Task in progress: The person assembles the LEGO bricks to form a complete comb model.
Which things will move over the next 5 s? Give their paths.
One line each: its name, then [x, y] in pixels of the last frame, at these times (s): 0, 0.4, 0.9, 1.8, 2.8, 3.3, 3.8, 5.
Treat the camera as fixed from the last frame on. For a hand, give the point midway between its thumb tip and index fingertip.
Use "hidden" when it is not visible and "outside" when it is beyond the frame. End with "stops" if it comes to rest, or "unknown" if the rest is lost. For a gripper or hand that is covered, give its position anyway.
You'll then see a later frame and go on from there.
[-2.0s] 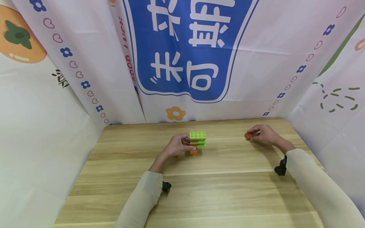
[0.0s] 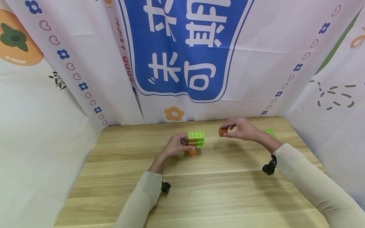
small orange LEGO brick: [222, 132] [218, 132] [212, 131] [198, 131] [193, 133] stops
right hand: [217, 133] [212, 133] [205, 132] [191, 132] [186, 133] [186, 133] [186, 133] [198, 131]

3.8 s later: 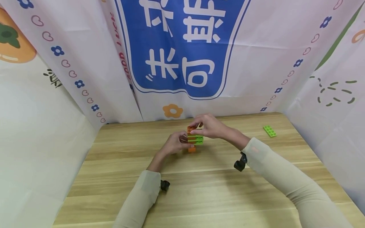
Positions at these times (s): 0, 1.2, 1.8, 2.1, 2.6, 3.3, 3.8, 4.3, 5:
right hand: [184, 131] [196, 129] [210, 128] [218, 130] [233, 130] [248, 130] [255, 132] [258, 132] [261, 132]

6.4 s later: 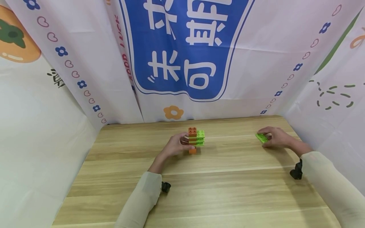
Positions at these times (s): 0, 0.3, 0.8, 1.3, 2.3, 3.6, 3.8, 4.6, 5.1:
flat lime green LEGO plate: [262, 138] [259, 139] [257, 139] [254, 137] [239, 135] [222, 132] [218, 132] [205, 128] [199, 128]
right hand: [254, 140] [252, 140] [250, 139] [247, 137] [233, 135] [215, 133] [211, 133] [199, 130] [192, 130]

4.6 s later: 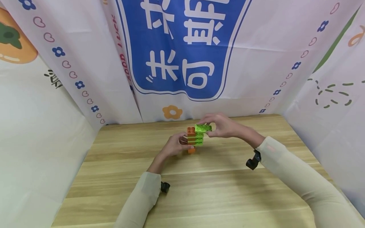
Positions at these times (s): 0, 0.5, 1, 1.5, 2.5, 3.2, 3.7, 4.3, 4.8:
flat lime green LEGO plate: [204, 128] [198, 128] [196, 128] [196, 128] [195, 128] [195, 128] [195, 128] [194, 123] [194, 120]
left hand: [187, 143] [187, 144] [188, 143] [187, 144] [188, 143] [188, 143] [188, 142] [188, 140] [187, 133]
right hand: [197, 129] [191, 130] [188, 130] [186, 130] [186, 130] [186, 130] [192, 130] [192, 129] [193, 127]

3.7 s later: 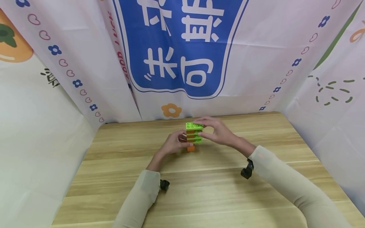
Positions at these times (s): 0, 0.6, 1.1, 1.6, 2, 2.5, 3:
small orange LEGO brick: [190, 132] [190, 127] [190, 123] [190, 122] [190, 120] [189, 121] [188, 125]
flat lime green LEGO plate: [194, 126] [193, 121] [193, 118] [193, 117] [193, 116] [192, 118] [191, 122]
left hand: [187, 141] [187, 138] [186, 132] [185, 131] [184, 130] [185, 132] [184, 135]

